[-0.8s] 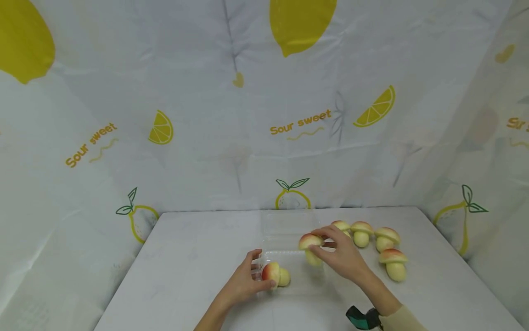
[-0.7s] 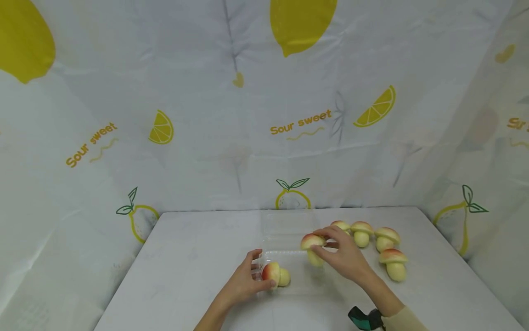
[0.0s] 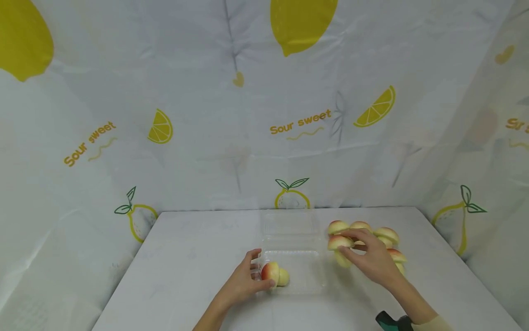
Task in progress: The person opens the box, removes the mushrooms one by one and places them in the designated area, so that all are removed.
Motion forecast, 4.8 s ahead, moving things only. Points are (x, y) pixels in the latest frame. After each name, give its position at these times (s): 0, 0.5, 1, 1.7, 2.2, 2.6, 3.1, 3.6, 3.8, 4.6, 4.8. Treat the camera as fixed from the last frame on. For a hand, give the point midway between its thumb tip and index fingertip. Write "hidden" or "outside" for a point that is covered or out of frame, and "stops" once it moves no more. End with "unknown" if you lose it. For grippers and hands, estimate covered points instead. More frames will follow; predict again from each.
yellow toy mushroom with red-tipped cap: (341, 249) (357, 252) (363, 254) (365, 255) (366, 257) (365, 259) stops
right hand: (347, 243) (362, 245) (370, 247) (371, 248) (372, 250) (371, 252) (363, 249) (345, 248) (336, 248) (304, 257) (300, 259)

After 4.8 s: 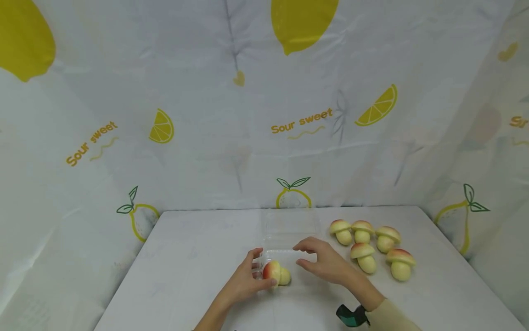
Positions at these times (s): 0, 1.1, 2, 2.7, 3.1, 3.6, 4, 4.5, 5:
yellow toy mushroom with red-tipped cap: (276, 273) (276, 274) (283, 270) (296, 262) (308, 257) (324, 249) (337, 247) (346, 250) (354, 250)
right hand: (301, 258) (280, 273) (283, 268) (297, 260) (309, 254) (330, 246) (344, 241) (353, 243) (360, 243)

